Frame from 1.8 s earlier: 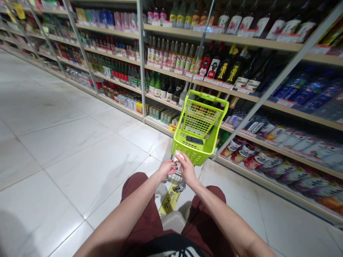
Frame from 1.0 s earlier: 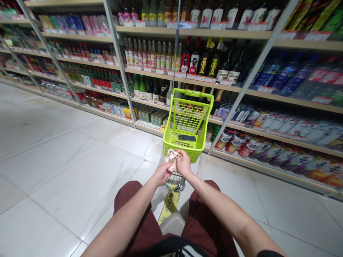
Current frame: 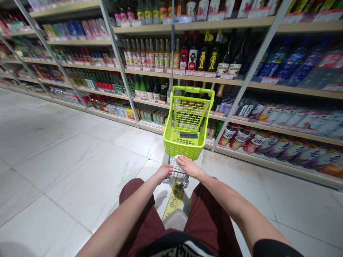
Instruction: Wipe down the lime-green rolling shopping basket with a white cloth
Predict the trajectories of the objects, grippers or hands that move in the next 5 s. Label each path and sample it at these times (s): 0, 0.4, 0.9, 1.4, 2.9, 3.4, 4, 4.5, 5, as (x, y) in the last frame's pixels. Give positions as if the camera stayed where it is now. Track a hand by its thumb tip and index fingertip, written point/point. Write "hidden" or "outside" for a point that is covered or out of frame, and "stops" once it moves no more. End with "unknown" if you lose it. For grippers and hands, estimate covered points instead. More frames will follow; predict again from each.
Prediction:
white cloth: (177, 159) (186, 157) (186, 156) (190, 159) (182, 140) (189, 143) (193, 144) (195, 151) (211, 147)
left hand: (173, 170)/(173, 167) (180, 170)/(180, 167) (181, 168)/(181, 163) (179, 168)/(179, 164) (170, 145)/(173, 140) (171, 144)/(168, 146) (178, 150)/(178, 150) (186, 159)/(185, 158) (195, 147)/(197, 143)
right hand: (179, 165)/(173, 162) (190, 165)/(184, 163) (190, 165)/(184, 162) (195, 165)/(189, 163) (185, 147)/(179, 142) (192, 152)/(185, 144) (197, 150)/(191, 142) (201, 158)/(193, 150) (215, 152)/(209, 146)

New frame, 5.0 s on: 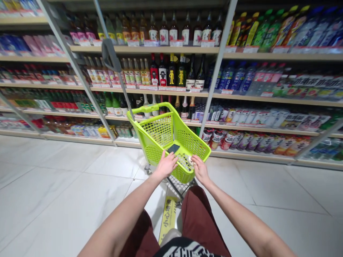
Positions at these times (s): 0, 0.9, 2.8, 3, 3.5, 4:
lime-green shopping cart: (169, 146) (163, 146) (156, 146) (157, 154) (167, 150) (174, 153)
white cloth: (191, 160) (199, 156) (190, 159) (159, 153) (182, 160) (167, 152)
left hand: (177, 164)/(179, 159) (171, 156)/(173, 150) (190, 162)/(191, 160) (161, 158)/(165, 155) (183, 162)/(187, 157) (165, 154)/(170, 149)
right hand: (195, 165)/(190, 159) (203, 161)/(199, 154) (219, 186)/(214, 172) (195, 171)/(192, 158) (198, 176)/(194, 161) (207, 174)/(204, 159)

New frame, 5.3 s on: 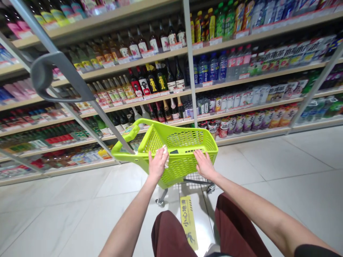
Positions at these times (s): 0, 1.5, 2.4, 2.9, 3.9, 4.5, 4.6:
white cloth: (165, 155) (179, 151) (215, 146) (198, 146) (125, 154) (115, 149) (108, 145)
left hand: (164, 159)/(168, 153) (166, 165)/(167, 152) (169, 165)/(168, 152) (156, 168)/(157, 153) (127, 171)/(125, 156) (127, 169)/(118, 156) (124, 170)/(115, 157)
right hand: (199, 165)/(194, 152) (183, 156)/(178, 151) (216, 150)/(212, 144) (202, 154)/(195, 146) (135, 159)/(122, 154) (125, 159)/(116, 158) (119, 154)/(110, 153)

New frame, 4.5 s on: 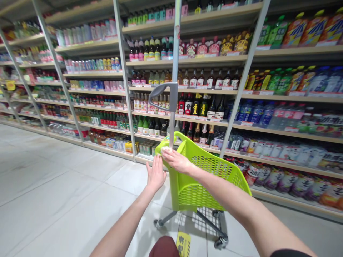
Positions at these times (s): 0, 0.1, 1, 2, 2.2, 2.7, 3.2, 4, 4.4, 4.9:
white cloth: (165, 151) (164, 145) (171, 187) (185, 176) (188, 184) (191, 190) (195, 188) (209, 183) (211, 193) (223, 209)
left hand: (163, 171)/(162, 157) (161, 170)/(159, 156) (163, 195)/(163, 180) (181, 195)/(183, 179) (182, 199)/(184, 183) (193, 193)/(193, 189) (196, 198)/(198, 194) (202, 205)/(201, 190) (209, 204)/(205, 188) (227, 211)/(227, 211)
right hand: (169, 162)/(162, 158) (168, 156)/(162, 152) (172, 195)/(167, 191) (185, 188)/(181, 183) (190, 195)/(185, 189) (198, 196)/(192, 189) (199, 196)/(194, 189) (212, 193)/(206, 189) (218, 201)/(211, 193) (225, 215)/(221, 202)

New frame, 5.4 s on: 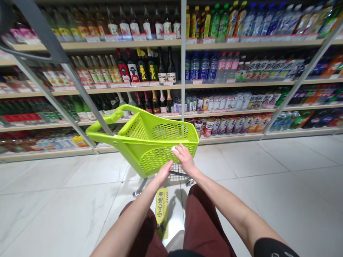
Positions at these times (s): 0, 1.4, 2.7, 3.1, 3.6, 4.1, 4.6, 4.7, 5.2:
white cloth: (174, 149) (178, 152) (155, 151) (154, 158) (142, 154) (125, 155) (118, 156) (117, 150) (166, 138)
left hand: (171, 161)/(173, 161) (170, 165)/(175, 153) (147, 166)/(149, 152) (144, 168)/(147, 154) unknown
right hand: (178, 157)/(172, 152) (180, 160)/(175, 158) (161, 159)/(154, 157) (158, 164)/(152, 162) (146, 161)/(140, 160) (129, 162)/(123, 160) (120, 162)/(114, 160) (122, 157)/(115, 153) (164, 142)/(161, 138)

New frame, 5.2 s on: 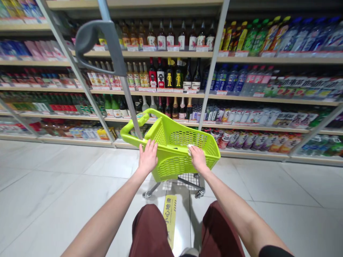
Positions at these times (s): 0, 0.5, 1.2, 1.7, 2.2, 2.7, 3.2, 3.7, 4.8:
lime-green shopping cart: (171, 148) (171, 149) (172, 150) (180, 150) (194, 156) (193, 158) (189, 159) (189, 155) (185, 152)
white cloth: (190, 148) (196, 152) (201, 155) (193, 151) (184, 149) (179, 149) (165, 139) (150, 134) (166, 146)
left hand: (155, 156)/(157, 143) (165, 154)/(164, 147) (168, 154)/(167, 151) (177, 161)/(178, 151) (176, 164)/(177, 150) (154, 158)/(148, 142) (153, 157)/(152, 142) (149, 151)/(149, 136) (153, 148)/(151, 143)
right hand: (189, 152)/(185, 147) (198, 160)/(193, 153) (207, 164)/(202, 157) (198, 161)/(192, 152) (189, 159)/(185, 149) (181, 158)/(176, 149) (174, 147)/(165, 139) (156, 146)/(148, 145) (172, 155)/(166, 149)

